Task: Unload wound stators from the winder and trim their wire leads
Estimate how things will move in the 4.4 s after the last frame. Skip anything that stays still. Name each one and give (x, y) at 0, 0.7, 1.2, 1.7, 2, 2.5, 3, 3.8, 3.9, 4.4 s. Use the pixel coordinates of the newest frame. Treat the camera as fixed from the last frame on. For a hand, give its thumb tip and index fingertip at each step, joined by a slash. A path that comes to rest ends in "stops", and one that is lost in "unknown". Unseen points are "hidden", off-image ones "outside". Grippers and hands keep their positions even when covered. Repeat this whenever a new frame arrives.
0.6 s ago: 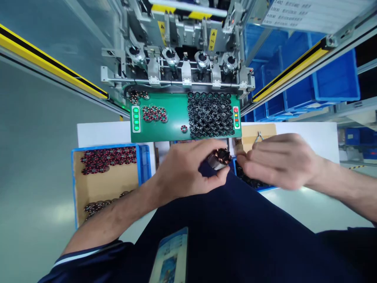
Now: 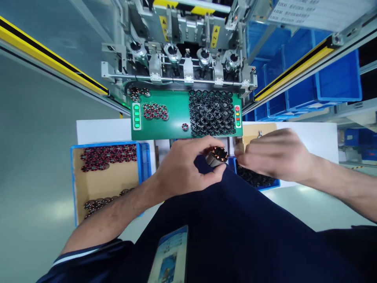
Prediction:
copper-wound stator: (216, 156) (206, 150) (179, 150) (174, 127) stops
red-wound stator: (165, 116) (165, 116) (165, 116) (165, 116) (163, 117) (198, 129) (233, 133) (239, 139) (232, 142) (230, 135)
left hand: (218, 159)/(226, 151) (206, 158)/(215, 157) (184, 151)/(184, 149) (174, 128)/(170, 123) (167, 121)/(165, 119) (203, 140)/(201, 118) (209, 146)/(211, 149) (217, 137)/(216, 136) (221, 142)/(221, 135) (209, 138)/(206, 140)
right hand: (231, 173)/(254, 166) (233, 167)/(237, 163) (215, 153)/(221, 153) (192, 167)/(197, 167) (193, 166)/(196, 168) (204, 132)/(206, 113) (240, 134)/(229, 125) (241, 141)/(231, 131) (234, 145)/(227, 132) (230, 144)/(227, 120)

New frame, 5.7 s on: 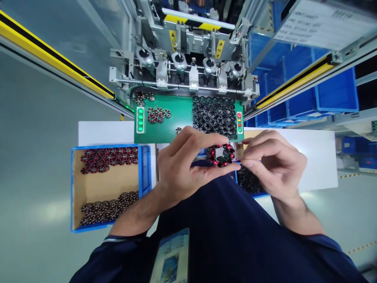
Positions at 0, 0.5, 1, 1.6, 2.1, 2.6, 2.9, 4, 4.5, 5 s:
red-wound stator: (221, 155) (216, 163) (211, 161) (213, 178) (222, 183) (230, 184) (221, 181) (209, 176) (180, 137) (184, 133)
left hand: (236, 155)/(228, 141) (230, 158)/(227, 149) (220, 155)/(226, 155) (223, 188)/(227, 173) (220, 180)/(228, 176) (224, 183)/(235, 193) (220, 178)/(229, 180) (212, 175)/(213, 168) (185, 140)/(183, 134) (170, 119)/(168, 115)
right hand: (237, 161)/(241, 158) (224, 162)/(226, 152) (223, 166)/(228, 166) (232, 186)/(230, 183) (225, 194)/(244, 192) (230, 193)/(238, 196) (251, 200)/(255, 187) (231, 173)/(244, 185) (222, 178)/(223, 180) (214, 183)/(215, 185)

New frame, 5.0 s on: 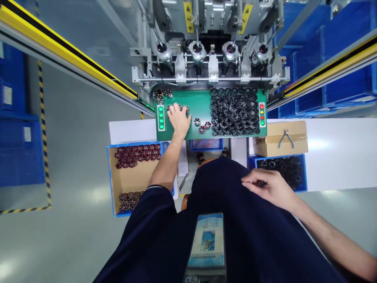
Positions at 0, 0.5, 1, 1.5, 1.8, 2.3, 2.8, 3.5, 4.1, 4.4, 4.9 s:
copper-wound stator: (185, 110) (226, 135) (307, 172) (318, 181) (300, 192) (312, 184) (300, 182) (303, 159) (286, 166) (271, 157) (271, 166)
left hand: (189, 115)/(187, 111) (221, 138)/(219, 132) (246, 169)/(256, 173) (279, 170)/(266, 171) (272, 171)/(263, 168) (260, 178)/(249, 156) (280, 180)/(298, 160) (300, 157)/(297, 144) (286, 159)/(289, 152) (279, 160)/(290, 157) (264, 166)/(276, 158)
right hand: (243, 183)/(243, 185) (246, 160)/(248, 141) (297, 171)/(273, 140) (296, 180)/(279, 142) (279, 193)/(268, 155) (288, 185)/(284, 151) (275, 185)/(279, 153) (287, 170)/(292, 164) (280, 167)/(278, 152) (282, 165)/(282, 162) (279, 174)/(279, 173)

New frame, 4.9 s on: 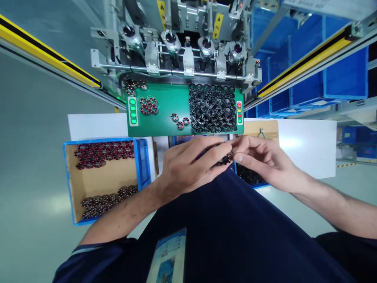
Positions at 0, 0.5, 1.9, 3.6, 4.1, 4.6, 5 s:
copper-wound stator: (224, 156) (232, 158) (230, 160) (165, 117) stops
red-wound stator: (154, 110) (154, 110) (154, 110) (147, 109) (158, 108) (233, 161) (243, 167)
left hand: (225, 158)/(230, 150) (234, 167)/(244, 169) (227, 167)/(237, 168) (155, 111)/(151, 112) (161, 114)/(154, 103) (223, 166)/(245, 130) (239, 170)/(275, 136)
right hand: (230, 164)/(235, 164) (243, 173)/(242, 177) (228, 168)/(236, 170) unknown

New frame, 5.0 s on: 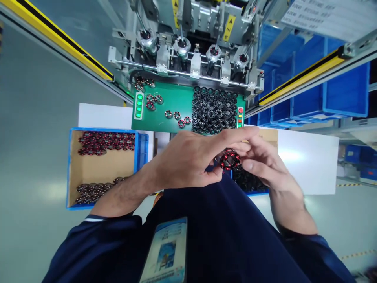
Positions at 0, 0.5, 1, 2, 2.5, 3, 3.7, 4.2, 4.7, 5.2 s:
red-wound stator: (229, 159) (246, 148) (232, 148) (233, 147) (220, 151) (229, 138) (219, 130) (223, 130) (227, 130) (219, 136)
left hand: (228, 164)/(259, 131) (212, 150)/(215, 154) (225, 152)/(222, 152) (225, 166)/(223, 133) (228, 159)/(236, 149) (235, 149)/(242, 130) (237, 145)/(232, 122) unknown
right hand: (241, 165)/(226, 139) (248, 155)/(245, 137) (225, 167)/(236, 130) (229, 162)/(236, 116) (242, 143)/(246, 142) (230, 152)/(239, 141) (239, 141)/(243, 141) (252, 138)/(255, 142) (254, 129)/(256, 137) (227, 140)/(224, 132)

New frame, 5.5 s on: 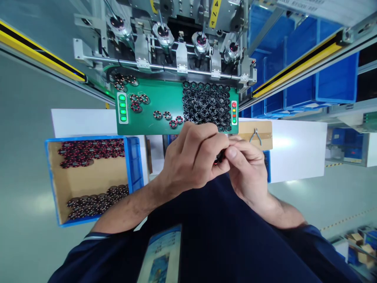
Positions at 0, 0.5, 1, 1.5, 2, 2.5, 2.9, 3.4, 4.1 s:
red-wound stator: (220, 156) (214, 161) (218, 160) (232, 167) (225, 162) (218, 164) (217, 171) (214, 177) (156, 131)
left hand: (230, 148)/(232, 143) (224, 152)/(227, 148) (219, 163)/(226, 156) (225, 172)/(241, 180) (220, 166)/(234, 175) (218, 172)/(230, 164) (215, 175)/(232, 182) (207, 178)/(215, 189) (159, 133)/(159, 133)
right hand: (225, 151)/(228, 147) (222, 165)/(228, 159) (225, 167)/(231, 165) (236, 184)/(237, 183) (246, 174)/(242, 174) (235, 185)/(259, 179) (226, 183)/(233, 183) (223, 177)/(218, 184) (193, 169)/(194, 166)

